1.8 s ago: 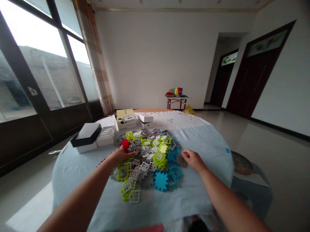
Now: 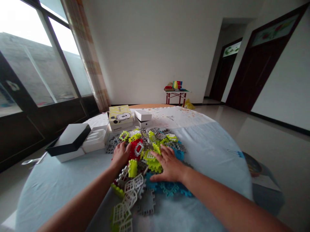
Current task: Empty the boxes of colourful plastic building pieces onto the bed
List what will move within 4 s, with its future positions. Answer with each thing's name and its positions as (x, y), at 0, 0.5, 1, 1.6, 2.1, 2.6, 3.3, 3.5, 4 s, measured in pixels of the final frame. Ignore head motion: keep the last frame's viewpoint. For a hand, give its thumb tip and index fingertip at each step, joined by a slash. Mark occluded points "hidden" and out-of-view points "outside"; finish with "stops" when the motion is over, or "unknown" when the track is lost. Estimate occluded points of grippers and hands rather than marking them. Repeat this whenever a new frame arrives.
pile of colourful plastic building pieces: (145, 161) (146, 157) (147, 155) (145, 156) (151, 156) (154, 161) (157, 156) (154, 156) (159, 159)
left hand: (130, 144)/(127, 142) (104, 142)/(109, 140) (100, 146)/(106, 144) (105, 146)/(113, 144) (101, 147)/(107, 144) (107, 146)/(112, 144) (112, 146)/(116, 145) (116, 146)/(119, 144) (120, 148)/(124, 145)
right hand: (152, 183)/(151, 152) (111, 216)/(105, 182) (124, 199)/(124, 183) (110, 143)/(114, 138) (112, 151)/(112, 142) (136, 158)/(133, 153) (129, 192)/(131, 192) (128, 161)/(124, 161) (120, 140)/(124, 132)

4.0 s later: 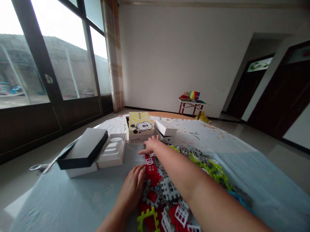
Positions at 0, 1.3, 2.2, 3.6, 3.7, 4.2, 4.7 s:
pile of colourful plastic building pieces: (182, 188) (198, 206) (193, 192) stops
white box with moulded insert: (112, 150) (112, 150) (119, 148) (174, 129) (184, 132) stops
left hand: (143, 171)/(147, 166) (154, 176)/(155, 167) (121, 156)/(104, 150) (158, 138)/(146, 129) (152, 135)/(142, 127) (91, 152)/(51, 147) unknown
right hand: (140, 155)/(144, 144) (198, 151)/(194, 143) (228, 165)/(222, 162) (223, 166)/(218, 161) (223, 166)/(218, 162) (225, 167)/(220, 163) (225, 167)/(221, 163)

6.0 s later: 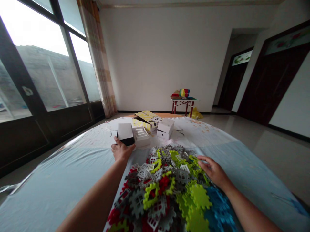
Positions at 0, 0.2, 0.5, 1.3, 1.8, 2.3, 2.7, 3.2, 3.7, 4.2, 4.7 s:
pile of colourful plastic building pieces: (167, 190) (167, 190) (167, 190) (167, 190) (168, 189) (168, 202) (165, 210) (161, 207) (157, 203) (159, 203) (155, 201)
left hand: (135, 144)/(114, 137) (136, 145)/(118, 138) (125, 153)/(110, 148) (130, 160)/(128, 151) (134, 168)/(132, 164) (130, 179)/(129, 174) (130, 180)/(131, 177) (129, 180)/(131, 177) (122, 175)/(125, 172) stops
right hand: (200, 163)/(197, 159) (201, 162)/(198, 158) (205, 162)/(202, 157) (207, 162)/(204, 159) (203, 164)/(199, 159) (192, 173)/(187, 159) (191, 184)/(185, 163) outside/(176, 201) (155, 215)/(157, 168) outside/(200, 216) outside/(174, 197)

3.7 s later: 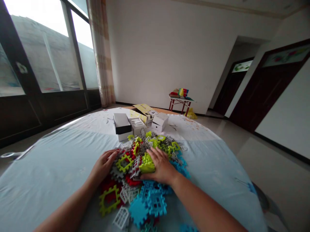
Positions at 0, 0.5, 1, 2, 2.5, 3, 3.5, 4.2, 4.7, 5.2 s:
left hand: (118, 153)/(120, 152) (117, 152)/(120, 152) (117, 152)/(120, 152) (116, 151)/(119, 153) (115, 151)/(118, 152) (115, 151)/(118, 153) (115, 150)/(119, 153) (114, 149)/(117, 152) stops
right hand: (143, 182)/(148, 151) outside/(176, 187) (164, 223)/(159, 173) (163, 144)/(167, 141) (151, 143)/(149, 135) (171, 189)/(163, 160) (150, 151)/(150, 139) (139, 147)/(139, 138) (148, 130)/(147, 128) (149, 133)/(152, 137)

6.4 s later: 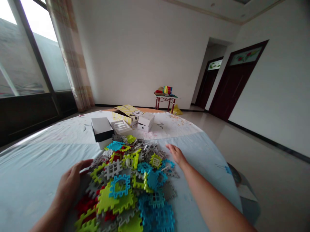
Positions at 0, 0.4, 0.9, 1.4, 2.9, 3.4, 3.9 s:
lime green building piece: (156, 160) (156, 160) (155, 160) (154, 154) (166, 140) (162, 139) (162, 139)
right hand: (169, 144)/(164, 146) (164, 148)/(158, 148) (159, 157)/(159, 154) (156, 158)/(158, 156) (166, 143)/(168, 138) (169, 146)/(167, 144) (164, 146)/(162, 144)

